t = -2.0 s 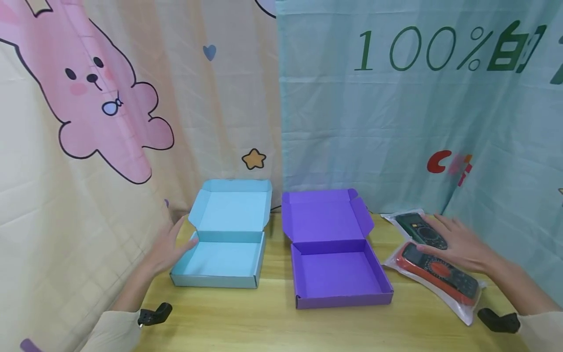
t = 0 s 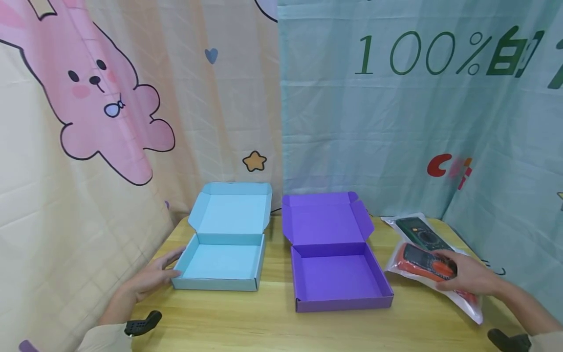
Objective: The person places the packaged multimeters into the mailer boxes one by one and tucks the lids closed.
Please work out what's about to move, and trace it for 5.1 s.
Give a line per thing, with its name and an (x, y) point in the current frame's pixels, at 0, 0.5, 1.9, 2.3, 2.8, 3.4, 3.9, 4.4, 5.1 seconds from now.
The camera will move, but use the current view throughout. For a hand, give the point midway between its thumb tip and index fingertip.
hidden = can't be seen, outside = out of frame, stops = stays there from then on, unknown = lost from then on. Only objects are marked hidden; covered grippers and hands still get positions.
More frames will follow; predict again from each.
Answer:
bagged red multimeter: (437, 273) (435, 261) (396, 238) (383, 234) (363, 232) (339, 227) (318, 227) (297, 226) (270, 229)
right hand: (434, 270) (433, 259) (390, 237) (377, 233) (359, 230) (334, 227) (313, 226) (291, 228) (267, 233)

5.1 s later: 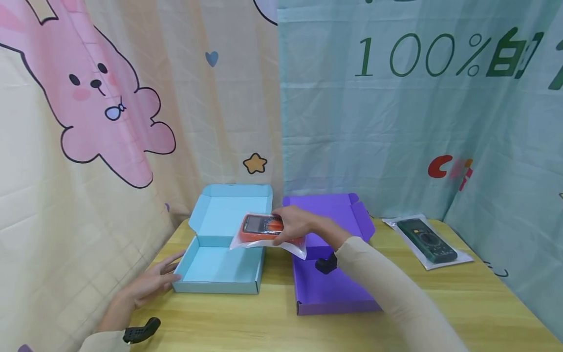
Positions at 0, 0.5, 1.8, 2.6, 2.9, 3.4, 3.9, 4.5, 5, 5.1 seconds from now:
bagged red multimeter: (271, 231) (253, 237) (224, 256) (226, 262) stops
left hand: (178, 265) (180, 265) (178, 266) (179, 266) (179, 266) (179, 253) (184, 229) (183, 215) (190, 220) (190, 219)
right hand: (268, 235) (250, 237) (220, 257) (221, 259) (226, 253) (234, 241) (251, 224) (266, 212) stops

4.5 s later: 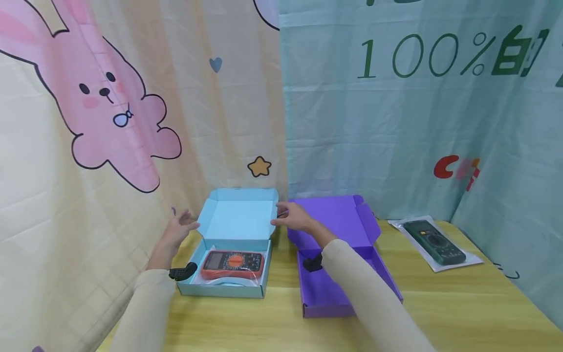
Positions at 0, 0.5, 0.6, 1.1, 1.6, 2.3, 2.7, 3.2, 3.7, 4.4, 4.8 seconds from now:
left hand: (189, 218) (196, 223) (196, 222) (198, 223) (197, 226) (195, 233) (193, 239) (193, 243) (193, 249) (189, 250) (168, 236)
right hand: (271, 214) (271, 219) (271, 218) (266, 218) (264, 222) (262, 228) (261, 231) (261, 236) (260, 241) (260, 247) (260, 240)

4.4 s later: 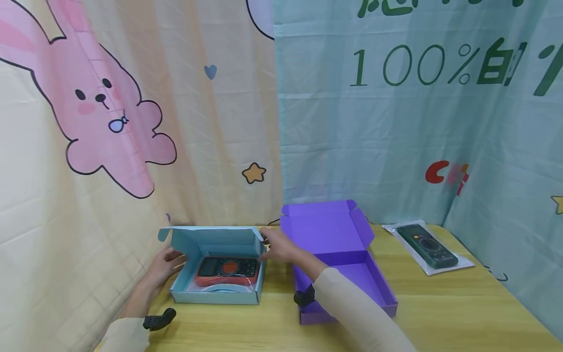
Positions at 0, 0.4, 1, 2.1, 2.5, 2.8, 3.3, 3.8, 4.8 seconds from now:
left hand: (183, 255) (162, 241) (162, 236) (164, 247) (161, 255) (162, 264) (164, 272) (169, 276) (171, 279)
right hand: (255, 252) (255, 245) (249, 237) (249, 249) (250, 257) (250, 266) (249, 271) (249, 279) (251, 283)

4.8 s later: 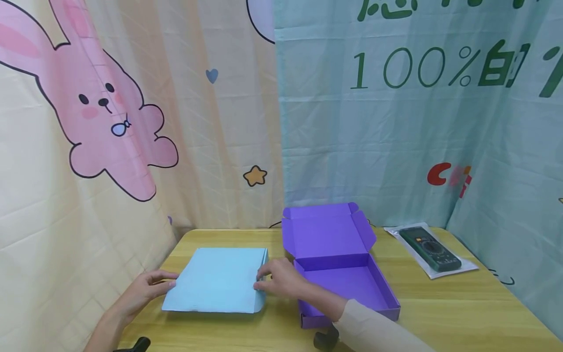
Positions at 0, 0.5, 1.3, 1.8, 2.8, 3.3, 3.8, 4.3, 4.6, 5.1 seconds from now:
left hand: (172, 282) (174, 281) (177, 282) (178, 284) (167, 301) (166, 303) (163, 306) (164, 305) (166, 304) (167, 290)

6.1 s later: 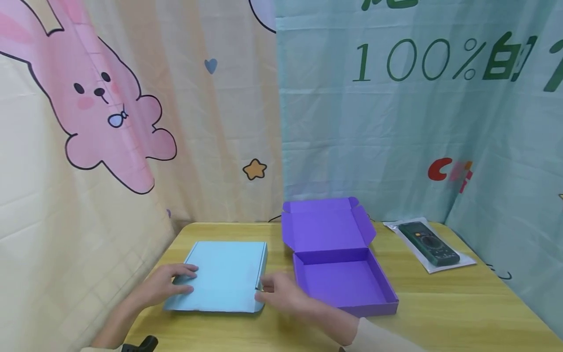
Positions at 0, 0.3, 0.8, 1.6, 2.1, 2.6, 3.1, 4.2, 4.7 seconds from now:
left hand: (193, 286) (192, 285) (193, 285) (193, 286) (192, 287) (179, 282) (171, 286) (175, 292) (176, 291)
right hand: (254, 290) (253, 298) (254, 301) (252, 303) (253, 303) (252, 294) stops

